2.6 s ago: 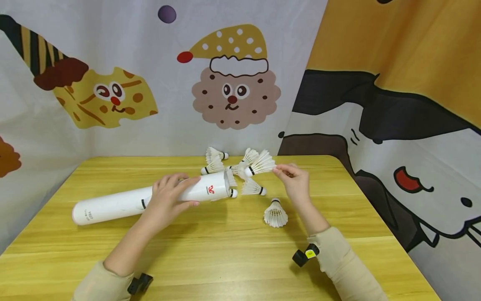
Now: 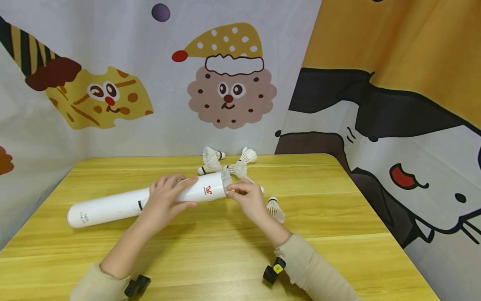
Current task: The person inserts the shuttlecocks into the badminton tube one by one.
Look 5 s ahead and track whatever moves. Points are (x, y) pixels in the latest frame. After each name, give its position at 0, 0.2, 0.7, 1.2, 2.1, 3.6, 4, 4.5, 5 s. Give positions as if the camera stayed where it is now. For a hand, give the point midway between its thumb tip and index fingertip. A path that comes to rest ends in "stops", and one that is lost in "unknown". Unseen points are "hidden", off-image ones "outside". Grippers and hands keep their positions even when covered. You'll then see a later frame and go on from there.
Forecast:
right hand: (226, 192) (224, 190) (224, 191) (233, 187) (265, 195) (277, 211) (278, 209) (283, 206) (286, 201)

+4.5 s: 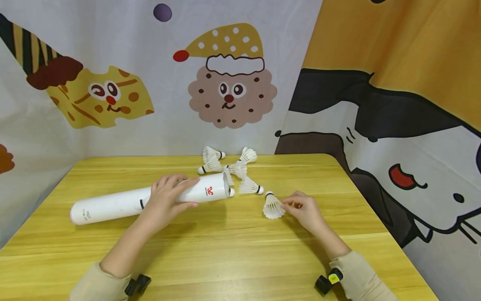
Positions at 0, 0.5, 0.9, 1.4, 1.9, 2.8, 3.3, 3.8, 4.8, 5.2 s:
white feather shuttlecock: (273, 206) (279, 209) (277, 205) (267, 192) (249, 187) (234, 189) (232, 188) (229, 188) hidden hidden
right hand: (283, 206) (286, 200) (284, 194) (278, 181) (260, 174) (239, 178) (234, 181) (227, 183) (226, 185) (239, 178)

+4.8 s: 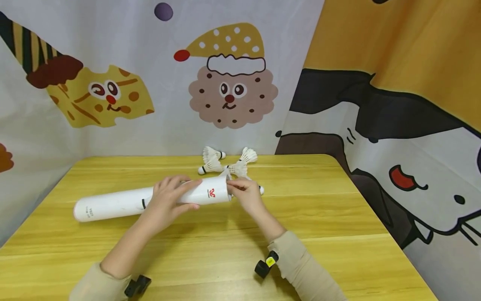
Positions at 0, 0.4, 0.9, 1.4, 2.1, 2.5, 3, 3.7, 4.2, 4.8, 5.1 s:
white feather shuttlecock: (259, 189) (259, 189) (259, 189) (259, 189) (251, 186) (250, 186) (256, 187) (262, 181) (265, 178) (261, 177) (259, 178)
right hand: (226, 185) (239, 179) (250, 178) (249, 178) (246, 182) (243, 182) (250, 181) (261, 180) (268, 176) stops

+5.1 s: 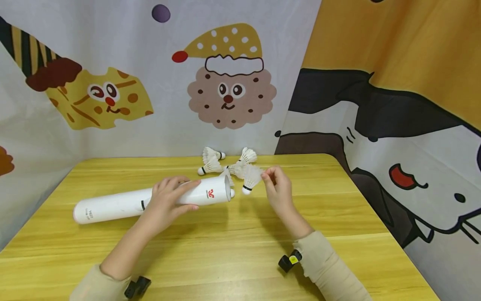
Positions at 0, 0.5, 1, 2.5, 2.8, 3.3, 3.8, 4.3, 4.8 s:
white feather shuttlecock: (251, 179) (237, 180) (234, 177) hidden hidden hidden hidden hidden hidden
right hand: (265, 175) (252, 179) (245, 188) (226, 195) (226, 196) (237, 183) (246, 177) (244, 176) (241, 175)

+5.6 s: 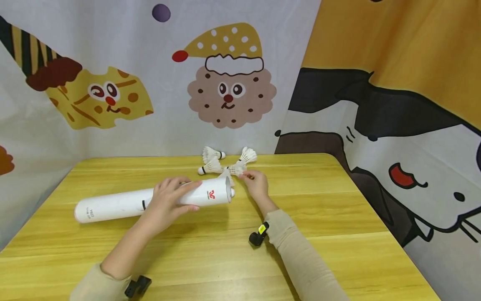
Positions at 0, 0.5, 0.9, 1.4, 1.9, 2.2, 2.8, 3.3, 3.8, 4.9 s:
white feather shuttlecock: (237, 169) (238, 173) (244, 171) (251, 171) (250, 175) (248, 179) (237, 187) (234, 188) (231, 188) hidden
right hand: (242, 175) (247, 175) (255, 174) (262, 176) (263, 181) (260, 186) (247, 196) (240, 200) (234, 198) (225, 197)

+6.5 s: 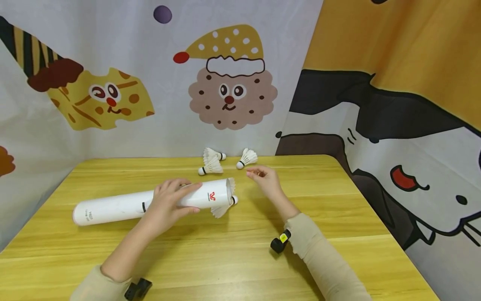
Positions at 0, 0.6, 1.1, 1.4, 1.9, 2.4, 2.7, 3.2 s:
right hand: (248, 172) (257, 160) (257, 158) (255, 159) (253, 163) (255, 164) (258, 164) (263, 166)

